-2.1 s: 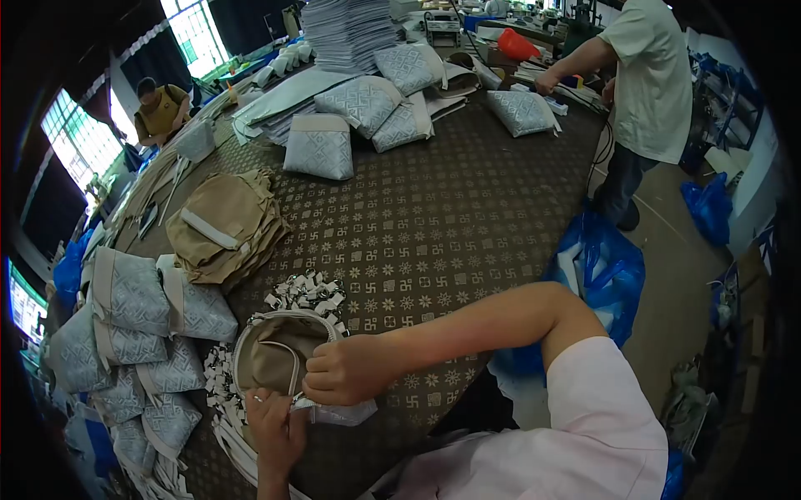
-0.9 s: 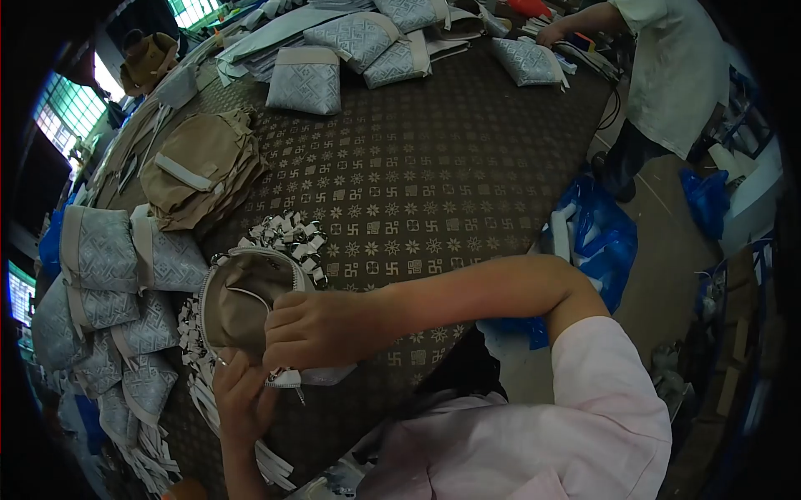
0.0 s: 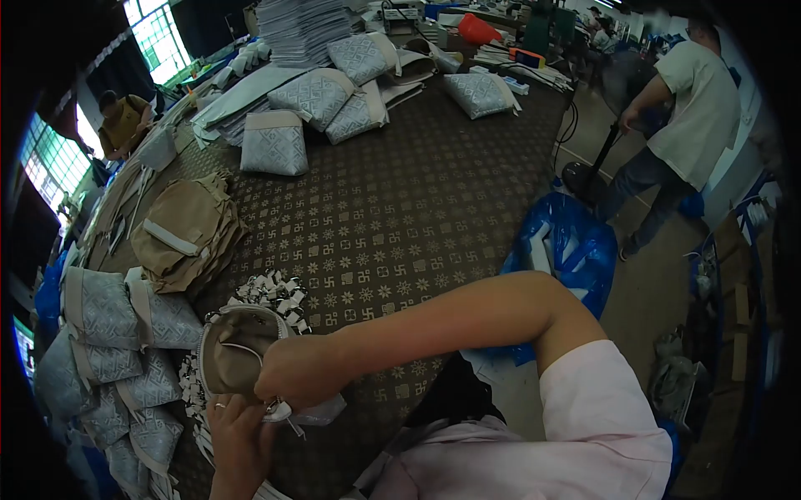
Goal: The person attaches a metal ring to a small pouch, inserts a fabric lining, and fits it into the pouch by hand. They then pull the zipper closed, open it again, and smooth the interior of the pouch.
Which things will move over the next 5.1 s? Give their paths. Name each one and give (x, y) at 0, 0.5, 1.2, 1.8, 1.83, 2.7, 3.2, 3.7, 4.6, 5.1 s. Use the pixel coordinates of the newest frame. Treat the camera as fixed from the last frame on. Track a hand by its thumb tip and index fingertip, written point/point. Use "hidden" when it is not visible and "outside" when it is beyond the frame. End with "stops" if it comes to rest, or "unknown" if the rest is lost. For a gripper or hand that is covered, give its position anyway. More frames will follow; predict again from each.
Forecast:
silver patterned zip pouch with tan lining: (260, 362) (259, 366) (245, 387) (268, 398) (268, 398) (294, 381) (251, 367) (251, 380) (270, 389) (263, 390)
left hand: (277, 427)/(268, 411) (282, 428)/(271, 405) (279, 432)/(276, 423) (271, 482)/(266, 472) (270, 482)/(265, 472) (289, 460)/(282, 444) (255, 445)/(250, 428) (229, 412)/(215, 404) (214, 353)/(215, 358) (212, 375)/(217, 376)
right hand: (291, 402)/(284, 394) (297, 409)/(293, 396) (228, 351)/(211, 328) (273, 315)/(274, 314) (275, 319)/(276, 316) (298, 429)/(294, 423) (247, 317)/(240, 302) (264, 322)/(259, 323) (258, 338)/(250, 331) (258, 341)/(244, 342)

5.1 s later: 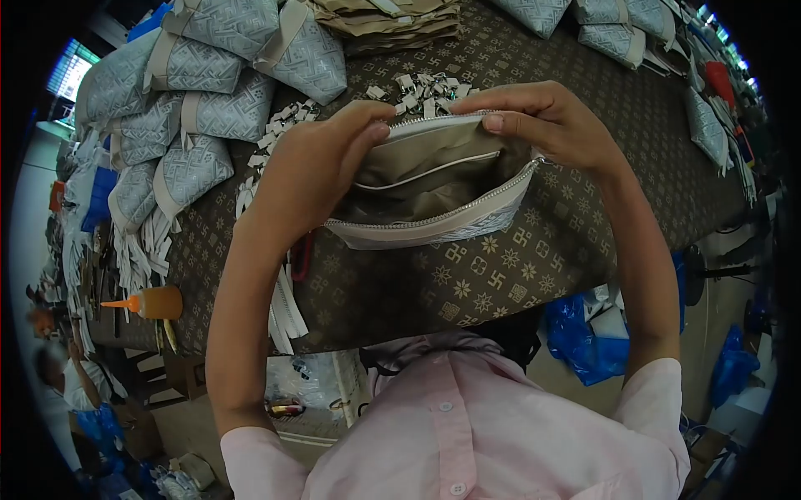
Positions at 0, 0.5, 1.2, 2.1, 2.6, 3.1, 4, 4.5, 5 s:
silver patterned zip pouch with tan lining: (432, 185) (437, 190) (439, 190) (451, 196) (464, 209) (455, 203) (462, 184) stops
left hand: (380, 118)/(374, 127) (394, 133)/(393, 128) (401, 144)/(408, 137) (450, 138)/(434, 133) (457, 149)/(440, 147) (468, 187)/(449, 186) (453, 126)/(433, 134) (434, 128)/(431, 133) (452, 137)/(456, 138)
right hand: (485, 127)/(456, 115) (501, 139)/(471, 126) (503, 141)/(475, 124) (495, 131)/(490, 139) (484, 115)/(487, 123) (462, 103)/(481, 100) (528, 150)/(512, 143) (530, 151)/(510, 135) (522, 149)/(512, 136)

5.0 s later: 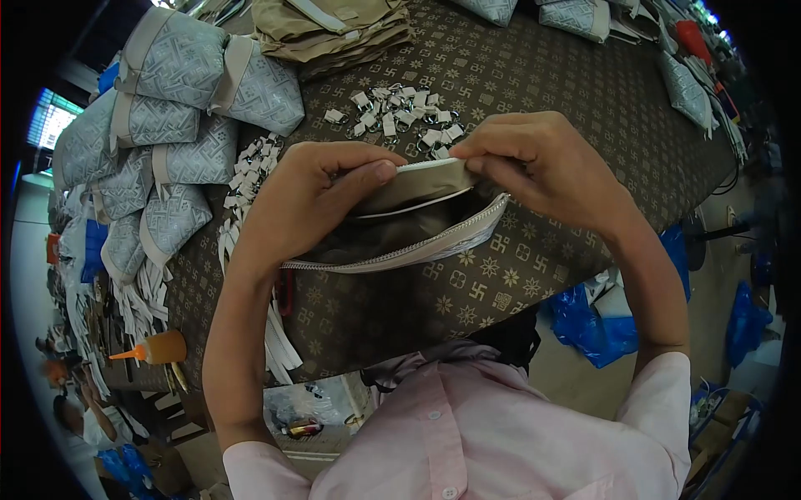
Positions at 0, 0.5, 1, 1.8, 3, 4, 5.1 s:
silver patterned zip pouch with tan lining: (407, 219) (382, 223) (375, 227) (386, 232) (410, 233) (433, 234) (428, 240)
left hand: (391, 168)/(400, 165) (305, 202)/(315, 181) (297, 210)/(313, 176) (300, 218)/(301, 206) (359, 211)/(364, 191) (406, 198)/(400, 192) (431, 180)/(427, 179)
right hand: (470, 166)/(459, 152) (471, 171)/(461, 158) (470, 166)/(462, 151) (473, 170)/(464, 154) (487, 172)/(476, 158) (483, 181)/(470, 163) (478, 182)/(464, 163)

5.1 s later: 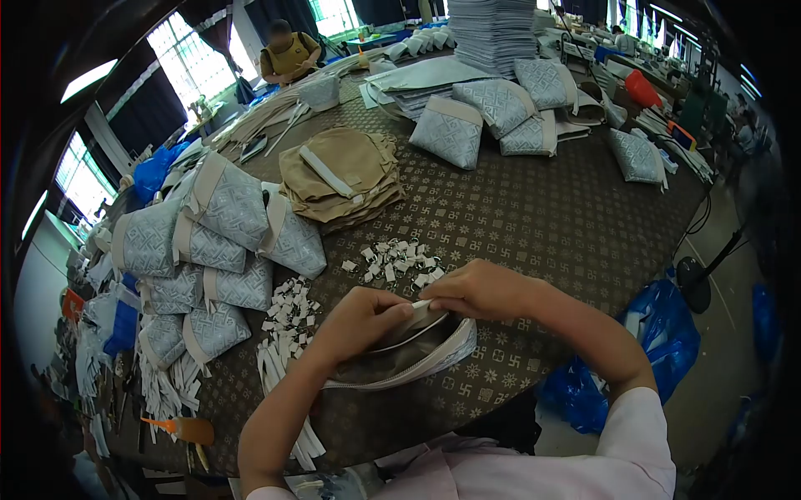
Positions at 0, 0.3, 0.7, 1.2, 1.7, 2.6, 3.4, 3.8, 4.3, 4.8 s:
silver patterned zip pouch with tan lining: (411, 347) (411, 348) (412, 349) (414, 356) (413, 359) (412, 332) (408, 330) (403, 331) (408, 335) (403, 346)
left hand: (409, 312)/(410, 312) (413, 313)/(407, 313) (408, 320)/(399, 315) (383, 332)/(384, 318) (402, 323)/(393, 316) (353, 304)/(338, 323) (373, 304)/(364, 298) (350, 326)/(340, 310) (353, 320)/(343, 319) (356, 316)/(350, 315)
right hand: (436, 310)/(428, 299) (433, 310)/(427, 301) (427, 309)/(427, 302) (417, 318)/(416, 309) (423, 313)/(425, 304) (480, 282)/(467, 277) (470, 311)/(464, 298) (467, 311)/(460, 297) (393, 283)/(381, 259) (357, 318)/(356, 308)

